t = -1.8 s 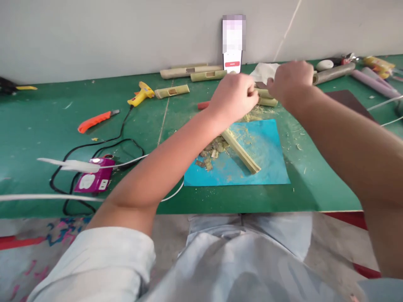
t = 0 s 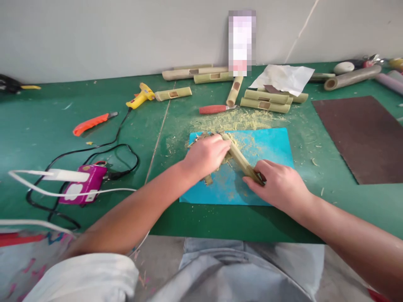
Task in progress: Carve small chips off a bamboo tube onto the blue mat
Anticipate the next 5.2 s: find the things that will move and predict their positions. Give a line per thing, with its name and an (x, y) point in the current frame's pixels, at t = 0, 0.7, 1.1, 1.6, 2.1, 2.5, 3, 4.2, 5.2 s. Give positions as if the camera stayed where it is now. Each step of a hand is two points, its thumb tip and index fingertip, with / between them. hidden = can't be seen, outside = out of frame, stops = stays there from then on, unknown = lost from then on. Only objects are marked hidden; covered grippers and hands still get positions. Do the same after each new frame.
left hand: (232, 152)/(233, 151) (228, 146)/(232, 142) (234, 153)/(235, 151) (235, 158)/(237, 155) (236, 164)/(238, 161) (237, 163)/(238, 158) (239, 162)/(239, 158) (237, 150)/(234, 155) (233, 149)/(236, 146)

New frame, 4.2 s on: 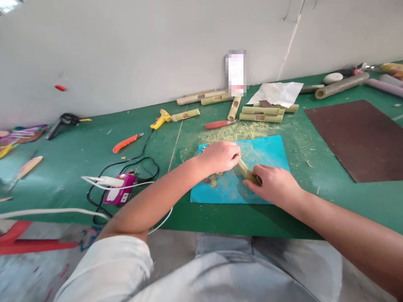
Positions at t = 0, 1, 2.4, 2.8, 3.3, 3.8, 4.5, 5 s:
left hand: (237, 156)/(235, 160) (232, 155)/(235, 152) (234, 162)/(235, 161) (231, 157)/(230, 159) (232, 159)/(232, 159) (234, 163)/(235, 162) (237, 165)/(237, 164) (234, 160)/(235, 159)

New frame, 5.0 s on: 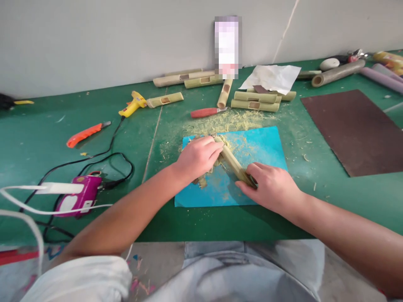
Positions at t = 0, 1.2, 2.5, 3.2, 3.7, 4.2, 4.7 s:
left hand: (226, 157)/(227, 156) (226, 160)/(226, 160) (236, 178)/(238, 176) (234, 174)/(233, 173) (233, 172)/(234, 170) (232, 173)/(234, 170) (230, 170)/(232, 167)
right hand: (241, 183)/(252, 183) (241, 183)/(252, 183) (246, 189)/(257, 189) stops

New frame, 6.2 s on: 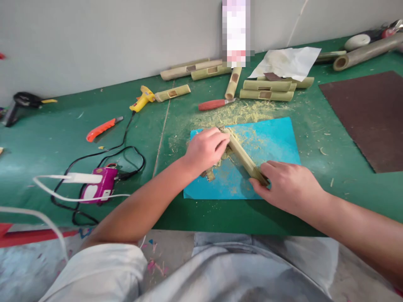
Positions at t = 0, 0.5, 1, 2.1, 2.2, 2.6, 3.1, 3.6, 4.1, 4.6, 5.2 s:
left hand: (231, 143)/(232, 140) (241, 154)/(242, 154) (239, 153)/(240, 152) (237, 149)/(237, 147) (240, 155)/(242, 152) (235, 143)/(235, 142) (234, 147)/(237, 142) (230, 138)/(232, 135) (229, 137)/(230, 133) (238, 158)/(242, 153) (226, 141)/(228, 138)
right hand: (255, 177)/(267, 181) (256, 177)/(267, 180) (258, 175)/(267, 182) (257, 176)/(267, 180) (257, 177)/(267, 182) (257, 176)/(267, 181) (258, 176)/(268, 182) (258, 174)/(261, 169) (258, 175)/(259, 171) (257, 177)/(258, 172) (258, 176)/(264, 175)

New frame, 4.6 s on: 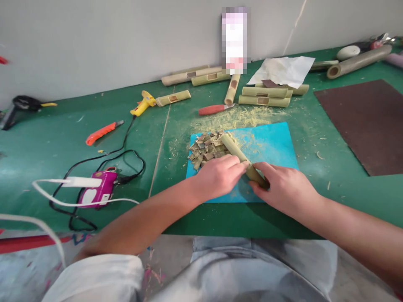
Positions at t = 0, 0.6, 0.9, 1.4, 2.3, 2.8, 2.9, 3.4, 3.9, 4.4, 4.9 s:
pale green bamboo tube: (244, 161) (246, 162) (245, 161) (245, 158) (253, 144) (253, 144) (252, 145) (270, 119) (269, 120) (244, 154) (244, 157)
small dark sandpaper piece: hidden hidden (222, 135) (218, 134) (205, 122) (217, 123) (217, 124) (219, 124) (228, 124) (199, 113) (219, 135)
left hand: (238, 161)/(242, 156) (226, 145)/(228, 141) (223, 142)/(227, 137) (217, 137)/(221, 132) (203, 124)/(205, 120) (214, 127)/(216, 122) (215, 127)/(217, 122) (217, 129)/(218, 122) (227, 132)/(229, 123) (197, 119)/(197, 111) (218, 139)/(223, 134)
right hand: (256, 180)/(257, 175) (257, 179)/(263, 178) (260, 179)/(264, 179) (261, 175)/(264, 175) (266, 163)/(270, 163) (265, 163)/(269, 165) (264, 162)/(268, 163) (276, 137)/(276, 141) (275, 139)/(276, 141) (258, 170)/(259, 170) (257, 172)/(260, 171)

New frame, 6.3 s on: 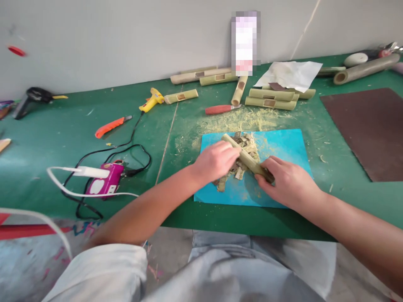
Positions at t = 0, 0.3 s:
left hand: (236, 152)/(239, 150) (244, 160)/(246, 157)

